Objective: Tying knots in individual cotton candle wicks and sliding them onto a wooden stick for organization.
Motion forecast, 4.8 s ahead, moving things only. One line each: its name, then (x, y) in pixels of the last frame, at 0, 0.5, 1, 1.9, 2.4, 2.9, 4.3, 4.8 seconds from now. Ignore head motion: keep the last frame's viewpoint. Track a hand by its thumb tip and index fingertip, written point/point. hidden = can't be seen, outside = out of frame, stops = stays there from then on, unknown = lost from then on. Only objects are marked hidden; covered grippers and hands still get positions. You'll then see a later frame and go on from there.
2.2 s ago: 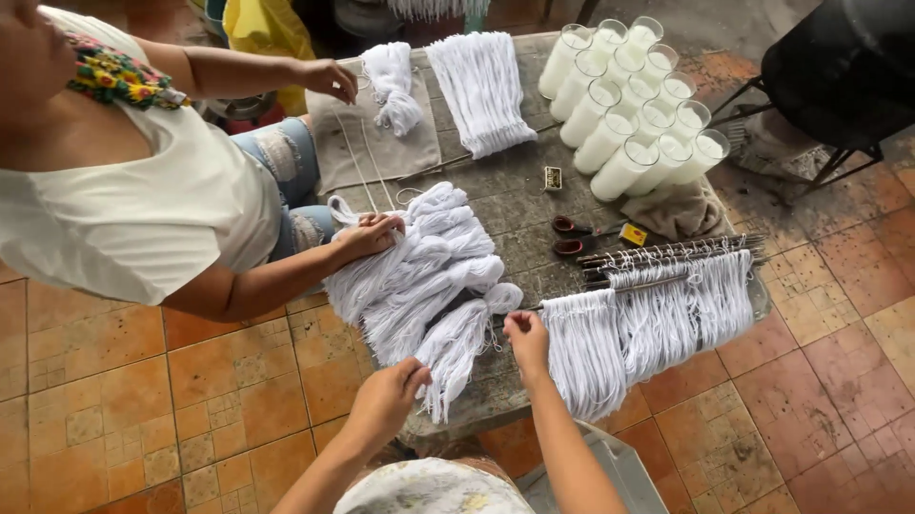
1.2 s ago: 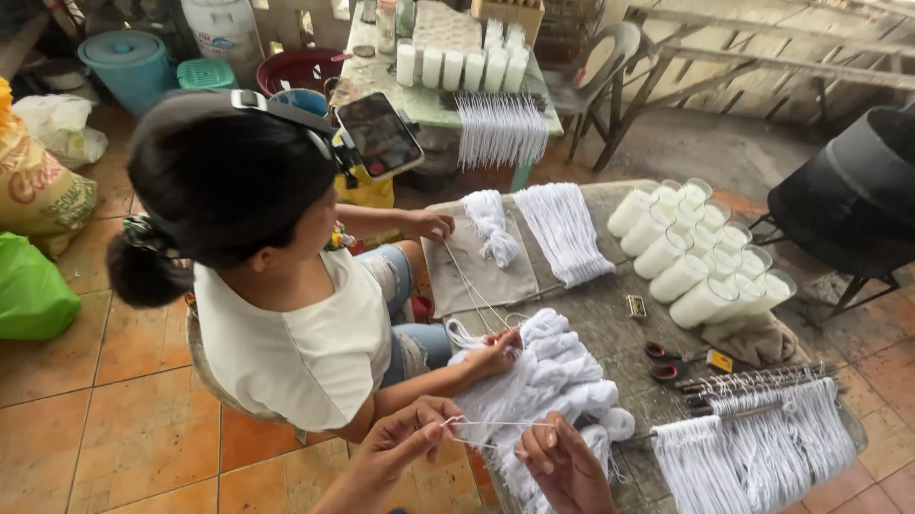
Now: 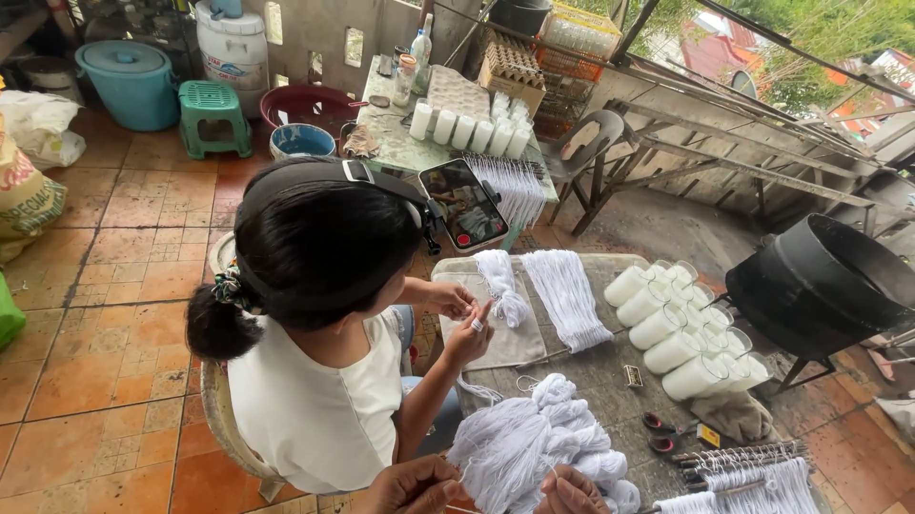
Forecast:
white cotton wick: (466, 493) (469, 476) outside outside outside (832, 474) outside outside
left hand: (459, 483)/(465, 493) (459, 479)/(460, 487) (489, 483)/(488, 494) (708, 508)/(705, 503) (735, 508)/(737, 512) (760, 467)/(755, 461) outside outside

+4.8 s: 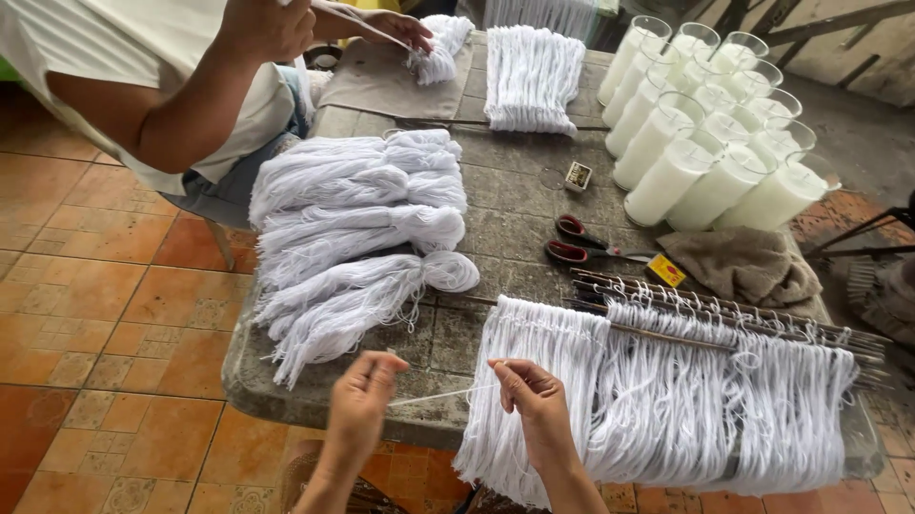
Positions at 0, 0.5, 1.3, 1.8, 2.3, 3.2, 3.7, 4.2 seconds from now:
white cotton wick: (440, 394) (447, 425) (464, 367) (554, 400) (717, 267) (697, 279) stops
white cotton wick: hidden hidden hidden hidden hidden (436, 278) (438, 355) (454, 370)
left hand: (395, 366)/(409, 375) (448, 397)/(443, 406) (400, 361)/(411, 352) (519, 371)/(526, 361) (477, 376)/(481, 366) (403, 290)/(411, 275) (396, 289)/(404, 264) (439, 371)/(462, 362)
right hand: (499, 370)/(489, 365) (462, 388)/(444, 381) (561, 358)/(563, 374) (563, 374)/(557, 396) (692, 287)/(708, 276) (443, 282)/(450, 278) (503, 459)/(524, 457) (498, 317)/(503, 301)

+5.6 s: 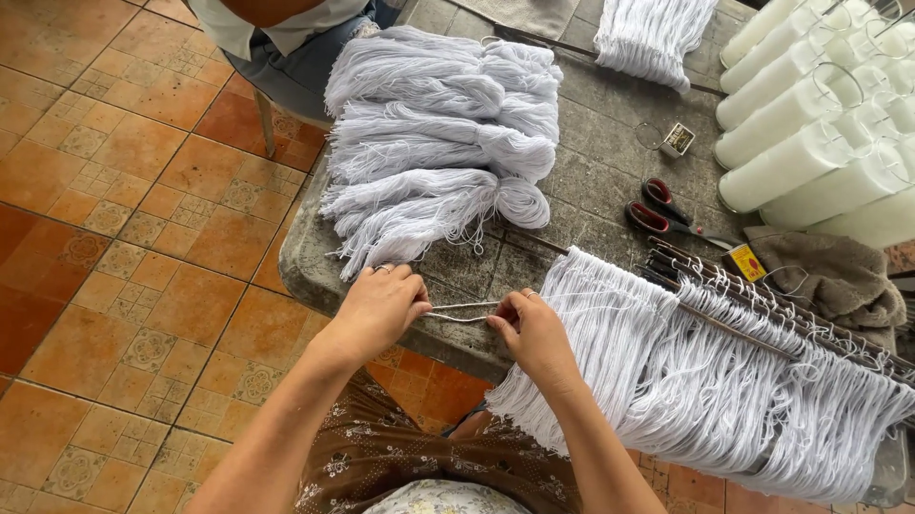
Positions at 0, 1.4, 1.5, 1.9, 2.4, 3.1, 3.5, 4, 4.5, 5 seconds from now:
white cotton wick: (462, 311) (499, 312) (501, 322) (471, 376) (552, 328) (544, 323) (527, 323) (523, 324) (519, 315) (521, 309)
left hand: (425, 313)/(414, 307) (485, 326)/(486, 330) (491, 349)/(493, 354) (531, 350)/(536, 337) (555, 350)/(543, 343) (543, 329)/(540, 326) (504, 309)/(504, 315) (523, 312)/(515, 323) (518, 312)/(508, 323) (523, 320)/(514, 314)
right hand: (487, 323)/(498, 320) (508, 325)/(508, 309) (506, 326)/(505, 314) (536, 359)/(541, 347) (551, 327)/(550, 318) (552, 317)/(542, 326) (548, 316)/(536, 332) (533, 326)/(521, 322) (520, 324)/(518, 323) (527, 320)/(528, 320)

